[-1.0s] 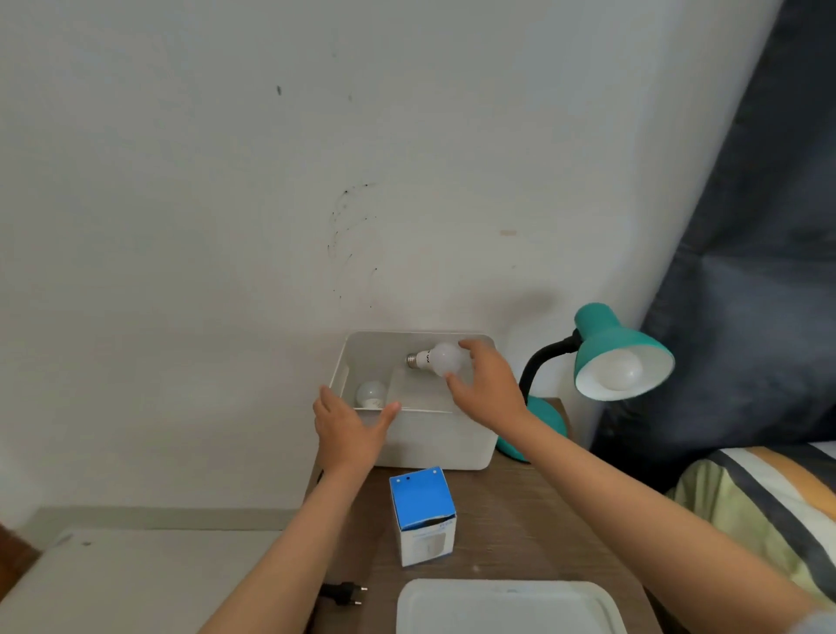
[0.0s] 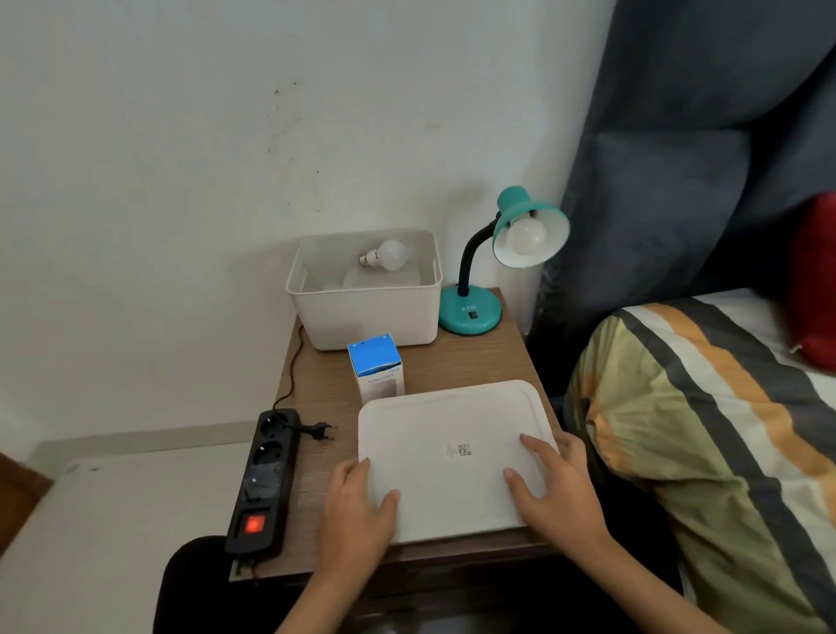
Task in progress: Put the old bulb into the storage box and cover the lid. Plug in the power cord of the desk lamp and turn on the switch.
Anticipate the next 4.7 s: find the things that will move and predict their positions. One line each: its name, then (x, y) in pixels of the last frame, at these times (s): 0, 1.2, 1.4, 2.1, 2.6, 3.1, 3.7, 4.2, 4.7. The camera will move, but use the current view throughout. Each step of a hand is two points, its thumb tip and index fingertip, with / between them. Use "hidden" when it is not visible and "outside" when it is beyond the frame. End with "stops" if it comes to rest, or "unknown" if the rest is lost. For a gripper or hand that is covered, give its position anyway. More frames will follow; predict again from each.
white storage box lid: (457, 457) (364, 252) (365, 257) stops
black lamp power plug: (317, 430) (317, 430) (317, 430) (317, 430) (317, 430) (317, 430) (311, 426) (285, 408) (272, 422)
left hand: (394, 480)/(365, 451) (307, 261)/(303, 269) (308, 268)/(307, 273) (332, 262)/(307, 245) (327, 259)/(308, 250) (292, 417)/(272, 395) (284, 463)/(254, 442) stops
right hand: (507, 472)/(522, 436) (400, 257)/(418, 244) (399, 262)/(417, 252) (389, 256)/(412, 233) (398, 246)/(408, 237) (316, 404)/(310, 396) (296, 430)/(297, 425) (270, 412)/(274, 408) (261, 421)/(267, 416)

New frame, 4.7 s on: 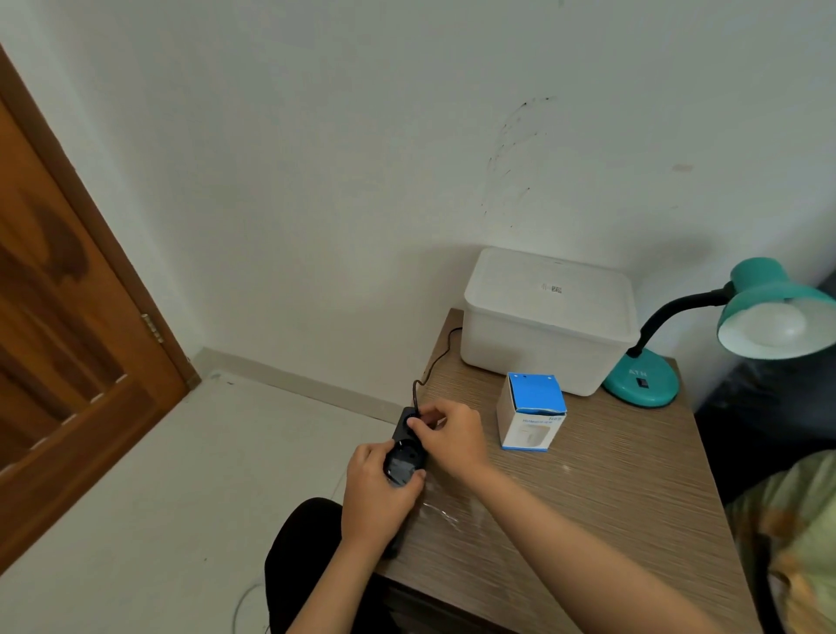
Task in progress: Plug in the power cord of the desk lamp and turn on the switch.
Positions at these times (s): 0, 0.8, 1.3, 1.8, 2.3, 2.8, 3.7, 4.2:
left hand: (423, 470)/(396, 439) (444, 491)/(425, 458) (635, 490)/(616, 451) (641, 473)/(621, 426) stops
right hand: (411, 418)/(415, 415) (470, 470)/(467, 466) (652, 440)/(659, 425) (637, 393)/(648, 376) (637, 394)/(645, 380) stops

